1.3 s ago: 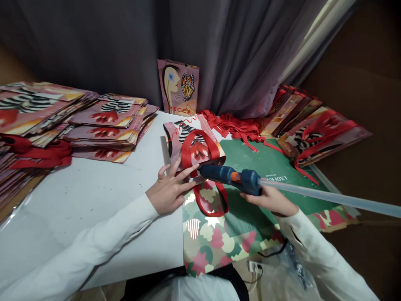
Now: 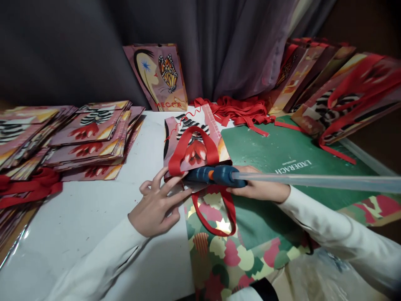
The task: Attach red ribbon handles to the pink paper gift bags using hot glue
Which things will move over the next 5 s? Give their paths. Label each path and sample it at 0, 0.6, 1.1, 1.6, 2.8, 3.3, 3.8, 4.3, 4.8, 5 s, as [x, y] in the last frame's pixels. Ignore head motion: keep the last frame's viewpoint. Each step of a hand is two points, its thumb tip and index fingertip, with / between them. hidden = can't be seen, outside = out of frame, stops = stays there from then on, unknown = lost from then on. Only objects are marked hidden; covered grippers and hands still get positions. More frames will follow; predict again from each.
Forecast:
blue hot glue gun: [214, 175] [215, 174] [222, 173] [232, 172] hidden [226, 174] [278, 179] [232, 172] [219, 169] [225, 168]
pink paper gift bag with red ribbon handles: [195, 145] [196, 146] [195, 147] [197, 147] [187, 147] [187, 148] [189, 145] [198, 143] stops
left hand: [174, 205]/[192, 191] [174, 206]/[192, 191] [174, 208]/[194, 191] [179, 210]/[194, 193] [188, 211]/[199, 194] [190, 211]/[204, 190] [183, 211]/[197, 195] [176, 210]/[198, 192] stops
right hand: [228, 190]/[223, 183] [228, 189]/[221, 182] [232, 190]/[228, 180] [244, 189]/[243, 182] unknown

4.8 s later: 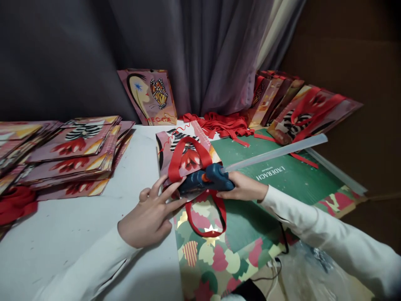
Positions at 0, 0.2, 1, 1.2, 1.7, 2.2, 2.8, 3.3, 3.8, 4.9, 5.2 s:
blue hot glue gun: [207, 178] [212, 177] [217, 178] [221, 177] [223, 178] [231, 172] [226, 174] [221, 176] hidden [215, 186] [212, 186]
pink paper gift bag with red ribbon handles: [186, 155] [187, 154] [187, 154] [187, 155] [184, 155] [180, 159] [179, 162] [180, 162] [178, 161] [184, 159] [184, 158]
left hand: [165, 219]/[189, 200] [166, 220]/[189, 200] [166, 221]/[188, 201] [169, 220]/[188, 202] [174, 219]/[187, 205] [179, 220]/[189, 206] [183, 220]/[192, 204] [184, 222]/[196, 203] [180, 220]/[191, 206] [170, 223]/[191, 204] [171, 223]/[191, 205]
right hand: [218, 196]/[212, 186] [223, 195]/[220, 188] [226, 197]/[226, 189] [229, 196]/[233, 192] [232, 197]/[239, 192] [239, 190]/[248, 183] [238, 187]/[244, 177] [235, 185]/[235, 178] unknown

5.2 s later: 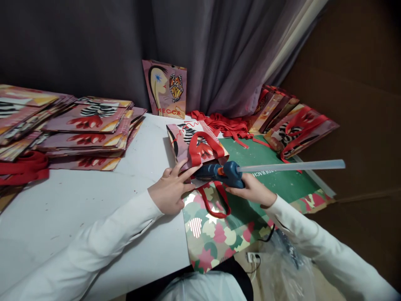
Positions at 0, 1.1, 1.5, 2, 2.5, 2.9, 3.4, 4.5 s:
blue hot glue gun: [221, 172] [224, 173] [228, 171] [243, 171] [269, 168] stops
left hand: [181, 200]/[198, 188] [180, 200]/[197, 186] [181, 200]/[197, 186] [180, 200]/[197, 187] [181, 198]/[196, 187] [180, 195]/[197, 185] [180, 194]/[196, 183] [191, 173]/[175, 152]
right hand: [228, 189]/[230, 185] [228, 192]/[232, 190] [232, 189]/[234, 187] [245, 191]/[248, 189] [265, 173]/[270, 178] [266, 173]/[270, 175] [202, 209]/[193, 191] [222, 173]/[221, 171]

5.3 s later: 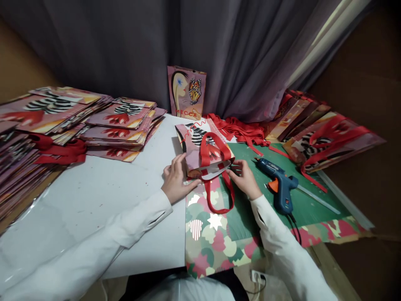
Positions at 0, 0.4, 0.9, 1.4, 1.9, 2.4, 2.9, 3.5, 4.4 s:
left hand: [199, 179]/[187, 154] [199, 175]/[183, 155] [192, 174]/[190, 168] [191, 181]/[198, 175] [191, 181]/[201, 171] [193, 182]/[202, 171] [206, 183]/[206, 172] [200, 182]/[201, 172] [200, 187]/[202, 172]
right hand: [227, 170]/[234, 164] [226, 168]/[230, 162] [225, 165]/[230, 165] [203, 195]/[200, 182] [223, 183]/[218, 174] [210, 178]/[204, 170] [210, 178]/[205, 170] [221, 174]/[218, 171] [212, 181]/[207, 172]

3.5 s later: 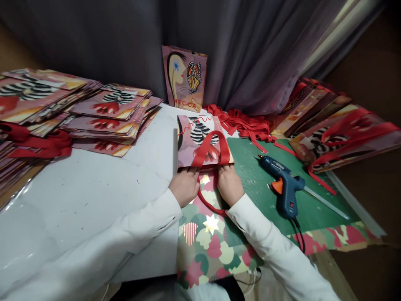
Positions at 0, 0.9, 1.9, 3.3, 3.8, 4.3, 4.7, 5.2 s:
pink paper gift bag with red ribbon handles: [204, 143] [204, 143] [201, 142] [198, 150] [198, 150] [196, 150] [192, 148] [188, 146]
left hand: [196, 180]/[198, 170] [196, 186]/[199, 169] [187, 171]/[195, 162] [165, 170]/[172, 172] [165, 162]/[168, 168] unknown
right hand: [220, 173]/[216, 168] [210, 180]/[205, 170] [221, 168]/[212, 163] [230, 173]/[225, 179] [230, 178]/[223, 180] [232, 178]/[227, 180] [279, 160]/[281, 178] [291, 159]/[267, 165]

